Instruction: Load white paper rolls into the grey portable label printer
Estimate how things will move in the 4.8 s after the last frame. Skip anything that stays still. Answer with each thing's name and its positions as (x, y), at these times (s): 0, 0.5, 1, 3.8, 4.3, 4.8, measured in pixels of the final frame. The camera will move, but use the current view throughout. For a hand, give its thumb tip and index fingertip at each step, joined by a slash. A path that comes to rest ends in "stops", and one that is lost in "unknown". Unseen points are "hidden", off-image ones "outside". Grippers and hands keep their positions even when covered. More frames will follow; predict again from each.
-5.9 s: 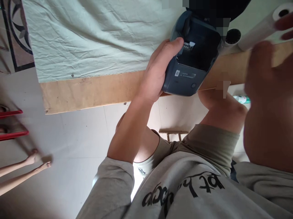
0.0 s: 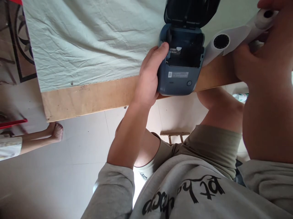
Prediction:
grey portable label printer: (181, 60) (181, 59) (180, 61) (187, 66) (188, 61) (189, 58)
thick white paper roll with small core: (265, 19) (272, 20) (206, 33) (184, 85) (186, 78) (187, 77)
left hand: (169, 45)/(179, 48) (170, 44)/(179, 48) (173, 46)/(178, 50) (189, 62)/(187, 53) (187, 55)/(190, 38) (162, 41)/(192, 40)
right hand: (245, 54)/(260, 9) (248, 46)/(269, 6) (212, 51)/(218, 10) unknown

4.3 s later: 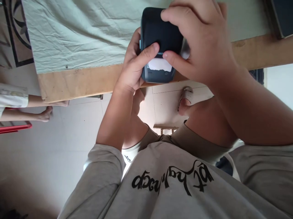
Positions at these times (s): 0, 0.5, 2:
grey portable label printer: (160, 47) (160, 45) (157, 41)
thick white paper roll with small core: (160, 64) (161, 62) (159, 41)
left hand: (158, 42)/(159, 26) (138, 27)/(160, 28) (146, 37)/(149, 26)
right hand: (169, 58)/(165, 18) (172, 56)/(166, 15) outside

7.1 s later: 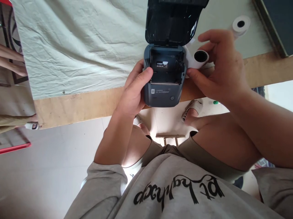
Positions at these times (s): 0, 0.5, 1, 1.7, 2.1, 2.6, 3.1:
grey portable label printer: (165, 73) (164, 74) (164, 75) (161, 78) (159, 76) (167, 72) (165, 77)
thin white paper roll with wide black core: (199, 59) (198, 57) (198, 56) (167, 61) (162, 81) (168, 80) (165, 96)
left hand: (152, 65)/(159, 61) (152, 68)/(157, 62) (152, 67)/(157, 63) (149, 70)/(155, 62) (156, 79)/(154, 64) (161, 94)/(154, 57) (160, 77)/(159, 66)

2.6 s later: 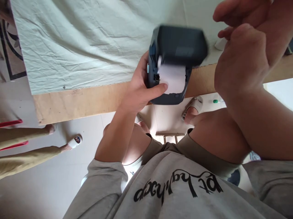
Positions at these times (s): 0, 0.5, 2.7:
thin white paper roll with wide black core: (173, 74) (170, 91) (170, 68)
left hand: (166, 88)/(159, 50) (166, 70)/(165, 59) (154, 57)/(170, 59)
right hand: (244, 37)/outside (180, 79)/(181, 41) (181, 67)/(174, 57)

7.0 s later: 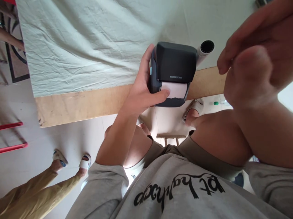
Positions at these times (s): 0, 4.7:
thick white paper roll with small core: (174, 89) (239, 36)
left hand: (172, 92)/(158, 44) (160, 64)/(164, 64)

